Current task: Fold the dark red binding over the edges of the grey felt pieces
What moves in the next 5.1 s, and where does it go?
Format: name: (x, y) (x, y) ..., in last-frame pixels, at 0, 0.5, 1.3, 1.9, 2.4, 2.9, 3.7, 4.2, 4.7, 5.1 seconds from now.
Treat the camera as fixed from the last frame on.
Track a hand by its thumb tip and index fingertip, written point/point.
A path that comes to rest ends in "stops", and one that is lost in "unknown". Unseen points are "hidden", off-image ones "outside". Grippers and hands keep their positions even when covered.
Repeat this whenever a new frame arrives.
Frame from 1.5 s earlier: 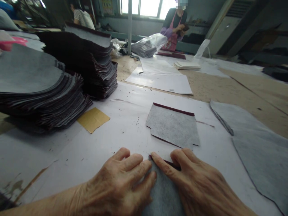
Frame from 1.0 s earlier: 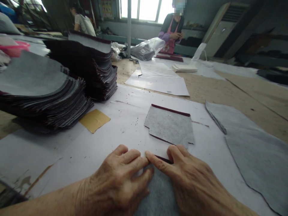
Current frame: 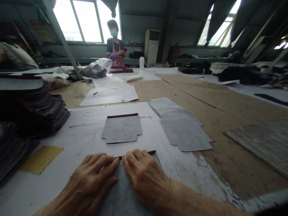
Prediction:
grey felt piece with dark red edge: (130, 192) (135, 185) (130, 153) (123, 129) (126, 131) (124, 127) stops
grey felt piece with dark red edge: (184, 129) (184, 129) (184, 129) (184, 129) (184, 129) (184, 129) (180, 126) (186, 135) (196, 150) (138, 180)
left hand: (110, 180)/(118, 164) (110, 175)/(120, 159) (112, 137)/(113, 147) (111, 114)/(114, 118) (112, 117)/(114, 117) (110, 113)/(110, 110) (170, 138)/(174, 135) (173, 137)/(171, 132) (162, 123)/(164, 137) (130, 162)/(133, 159)
right hand: (128, 172)/(120, 164) (156, 153)/(149, 155) (143, 129)/(142, 134) (133, 111)/(135, 112) (134, 112)/(135, 111) (170, 115)/(170, 117) (189, 134)/(186, 139) unknown

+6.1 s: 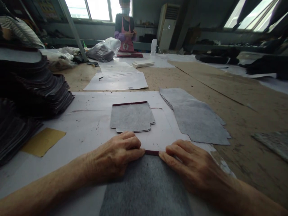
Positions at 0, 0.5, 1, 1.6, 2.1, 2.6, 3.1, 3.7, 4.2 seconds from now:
grey felt piece with dark red edge: (146, 186) (146, 183) (150, 179) (139, 181) (136, 182) (131, 177) (131, 173) (127, 169) (128, 173)
left hand: (130, 154)/(145, 157) (135, 155)/(147, 156) (133, 153)/(146, 158) (135, 155)/(147, 156) (120, 152)/(134, 153) (115, 151)/(129, 152) (111, 155)/(123, 153) (101, 170)/(111, 166) (102, 170)/(115, 164)
right hand: (172, 160)/(161, 157) (178, 161)/(166, 158) (189, 163)/(178, 159) (154, 158)/(146, 158) (155, 157)/(142, 149) (139, 156)/(132, 159) (139, 157)/(125, 148) (140, 158)/(119, 145) (145, 152)/(117, 145)

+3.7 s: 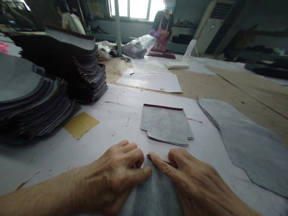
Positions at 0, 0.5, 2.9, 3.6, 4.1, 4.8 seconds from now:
grey felt piece with dark red edge: (166, 193) (167, 199) (189, 171) (162, 127) (164, 126) (152, 128)
left hand: (133, 179)/(145, 179) (134, 179)/(149, 178) (161, 137)/(147, 144) (151, 103)/(151, 106) (151, 103)/(150, 106) (151, 103)/(149, 104)
right hand: (177, 181)/(153, 155) (186, 176)/(151, 154) (218, 157)/(230, 172) (180, 106)/(182, 109) (181, 108)/(183, 108) (229, 127)/(222, 127)

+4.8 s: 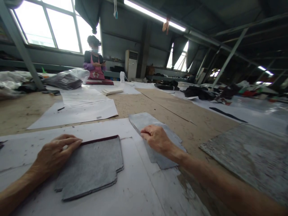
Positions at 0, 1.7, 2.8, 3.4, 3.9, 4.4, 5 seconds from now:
grey felt piece with dark red edge: (92, 166) (89, 160) stops
grey felt piece with dark red edge: (166, 150) (243, 130) outside outside outside outside outside
left hand: (78, 141)/(80, 140) (156, 153)/(155, 144) outside/(106, 208) (104, 213)/(117, 214) outside outside outside
right hand: (141, 134)/(140, 135) (242, 104)/(223, 115) outside (140, 193)/(137, 198) (146, 214)/(137, 210) outside outside/(135, 213)

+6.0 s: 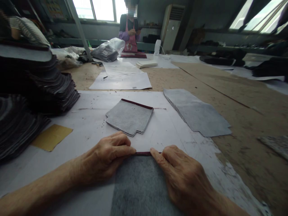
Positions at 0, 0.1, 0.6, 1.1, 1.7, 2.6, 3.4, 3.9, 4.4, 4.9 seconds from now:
grey felt piece with dark red edge: (146, 188) (145, 188) (141, 183) (139, 180) (138, 176) (136, 179) (135, 189) (137, 180) (145, 173) (144, 171)
left hand: (127, 151)/(139, 155) (125, 152)/(137, 157) (127, 156)/(136, 158) (114, 154)/(126, 157) (110, 154)/(120, 157) (101, 163)/(110, 170) (123, 152)/(123, 156) (119, 140)/(114, 149) (122, 137)/(115, 147) (121, 136)/(113, 146)
right hand: (166, 162)/(151, 152) (164, 162)/(150, 152) (146, 163)/(135, 159) (148, 162)/(133, 151) (136, 162)/(126, 160) (134, 161)/(119, 154) (140, 149)/(140, 153) (142, 147)/(151, 154) (177, 150)/(169, 146) (169, 146)/(167, 148)

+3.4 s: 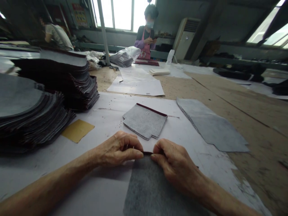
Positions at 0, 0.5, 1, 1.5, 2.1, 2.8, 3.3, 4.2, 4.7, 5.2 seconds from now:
grey felt piece with dark red edge: (158, 189) (155, 181) (157, 176) (157, 174) (164, 174) (145, 125) (144, 125) (144, 120) (147, 120) (142, 119)
left hand: (144, 153)/(142, 157) (140, 141)/(134, 149) (141, 140)/(133, 148) (140, 139)/(131, 147) (140, 139)/(140, 143) (140, 99)/(136, 103) (140, 103)/(137, 102) (133, 104)/(132, 105) (134, 106)/(134, 106) (176, 131)/(178, 127)
right hand: (158, 154)/(158, 157) (159, 151)/(167, 160) (194, 159)/(184, 155) (185, 155)/(183, 156) (198, 154)/(196, 160) (169, 115)/(169, 119) (166, 116)/(166, 117) (167, 109)/(170, 107) (214, 132)/(213, 131) (212, 136)/(213, 137)

